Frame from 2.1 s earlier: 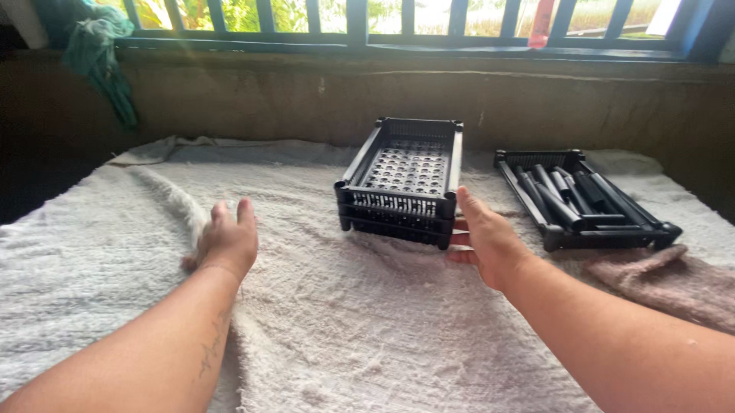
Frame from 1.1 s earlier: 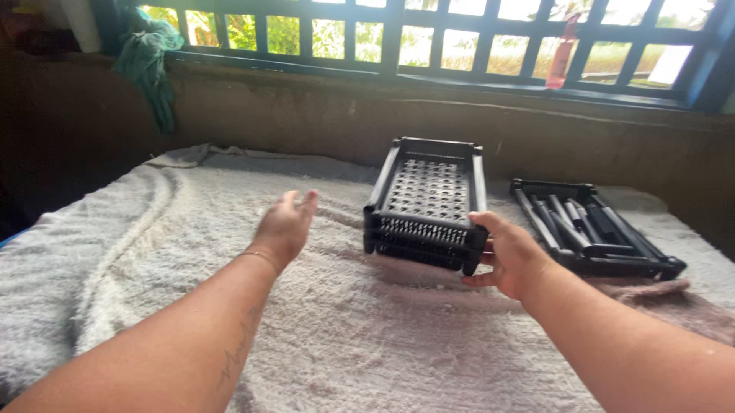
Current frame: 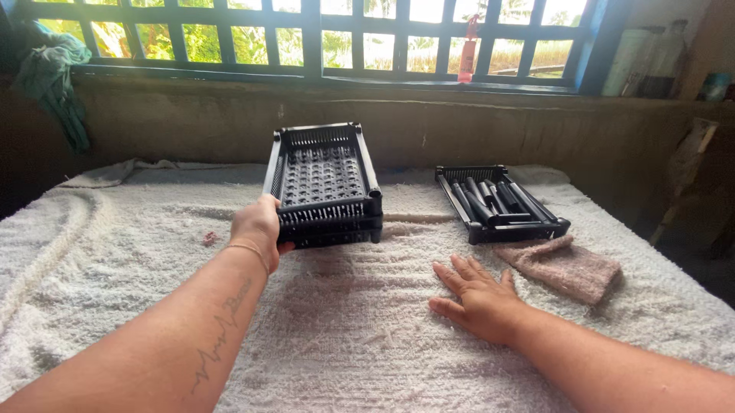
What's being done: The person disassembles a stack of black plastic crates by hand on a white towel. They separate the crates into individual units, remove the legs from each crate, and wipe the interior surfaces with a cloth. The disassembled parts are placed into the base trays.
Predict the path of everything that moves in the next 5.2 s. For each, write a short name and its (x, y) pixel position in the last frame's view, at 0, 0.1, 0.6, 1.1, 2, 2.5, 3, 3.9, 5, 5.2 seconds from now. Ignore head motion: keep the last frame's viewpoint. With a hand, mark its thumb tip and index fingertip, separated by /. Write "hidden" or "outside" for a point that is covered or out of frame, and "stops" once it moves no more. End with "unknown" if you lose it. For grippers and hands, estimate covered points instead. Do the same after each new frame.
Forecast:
black perforated plastic crate: (322, 174) (317, 163) (256, 148) (256, 195) (249, 191) stops
black perforated plastic crate: (325, 227) (322, 221) (268, 203) (255, 245) (253, 234) stops
black tray of crate legs: (496, 203) (496, 203) (496, 203) (496, 203) (489, 193) (492, 198) (404, 210) (376, 247) stops
pink cloth: (563, 267) (563, 267) (563, 267) (563, 267) (563, 267) (563, 267) (563, 267) (537, 250) (447, 246) (457, 231)
black plastic crate leg: (512, 217) (512, 217) (512, 217) (512, 217) (512, 217) (512, 217) (512, 217) (401, 235) (398, 239) (397, 223)
left hand: (274, 199)/(283, 210) (267, 188)/(276, 197) (197, 193)/(208, 194) (198, 224)/(150, 212) (391, 282)/(377, 252) (389, 280)/(370, 249) (319, 216)/(316, 225) (403, 240)/(399, 234) (398, 246)/(386, 248) (396, 227)/(391, 227)
right hand: (431, 303)/(435, 266) (431, 304)/(434, 267) (430, 301)/(435, 264) (432, 297)/(437, 263) (512, 211)/(503, 221) (518, 215)/(512, 217) (445, 229)/(445, 233) (528, 257)/(535, 256) (432, 228)/(426, 230) (457, 193)/(448, 193)

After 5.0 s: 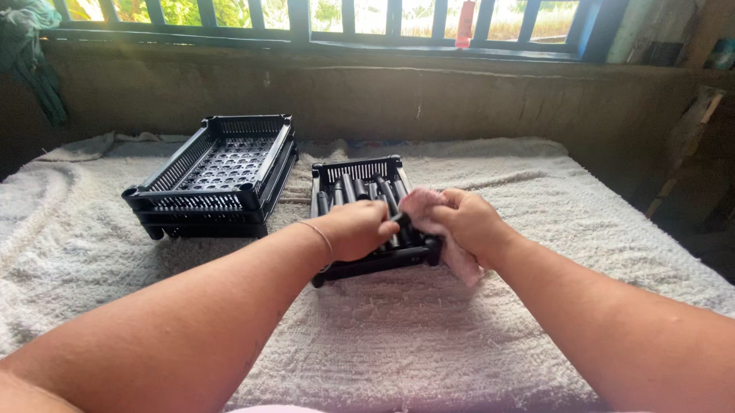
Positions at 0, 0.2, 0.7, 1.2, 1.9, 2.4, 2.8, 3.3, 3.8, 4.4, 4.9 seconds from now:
black perforated plastic crate: (223, 164) (223, 164) (223, 164) (220, 169) (212, 153) (232, 133) (283, 110) (428, 133) (426, 167) (412, 160) (414, 157)
pink cloth: (442, 229) (454, 215) (415, 198) (388, 217) (393, 214) (394, 215) (406, 210) (472, 137) (469, 144) (478, 140) (448, 134)
black plastic crate leg: (393, 220) (392, 204) (393, 202) (325, 231) stops
left hand: (395, 228)/(382, 229) (392, 207)/(387, 207) (401, 210)/(406, 203) (282, 180)/(270, 168) (225, 180)/(231, 182) (232, 175)/(246, 177) (272, 145)/(283, 146) (412, 131)/(410, 132) (408, 137)/(416, 144) (390, 134)/(397, 139) (390, 133)/(395, 137)
right hand: (430, 209)/(424, 211) (458, 173)/(448, 172) (400, 189)/(399, 193) (377, 223)/(388, 187) (396, 233)/(396, 195) (399, 234)/(394, 197) (409, 197)/(398, 205) (472, 108)/(488, 99) (461, 130)/(475, 126) (481, 116)/(482, 104) (437, 129)/(418, 127)

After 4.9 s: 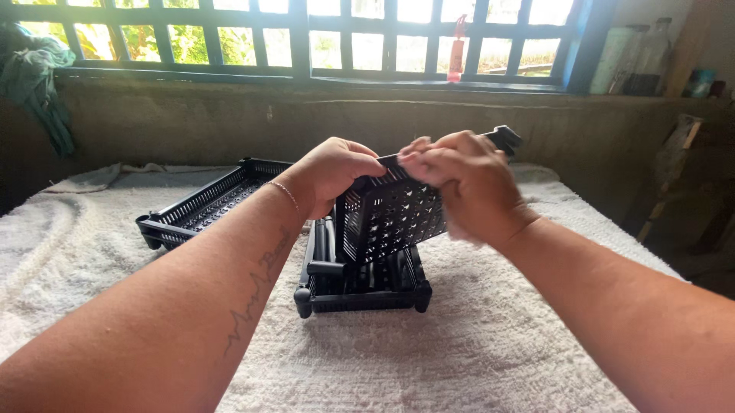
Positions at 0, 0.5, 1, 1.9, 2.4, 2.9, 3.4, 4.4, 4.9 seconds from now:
black perforated plastic crate: (411, 201) (407, 204) (409, 202) (411, 203) (409, 204) (420, 199) (423, 200) (415, 215) (411, 194)
pink cloth: (442, 184) (451, 204) (465, 197) (512, 195) (444, 221) (524, 178) (526, 174) (511, 202) (543, 158)
left hand: (384, 170)/(389, 173) (376, 169)/(382, 173) (374, 169)/(382, 173) (377, 172)/(381, 171) (376, 170)/(382, 173) (374, 171)/(378, 170) (368, 170)/(374, 171) (408, 156)/(385, 177) (403, 138)/(386, 166)
right hand: (429, 166)/(411, 165) (431, 169)/(414, 163) (444, 161)/(432, 155) (481, 147)/(488, 158) (413, 172)/(410, 159) (552, 150)/(545, 141) (525, 129)/(514, 129) (474, 130)/(498, 150) (602, 71)/(575, 73)

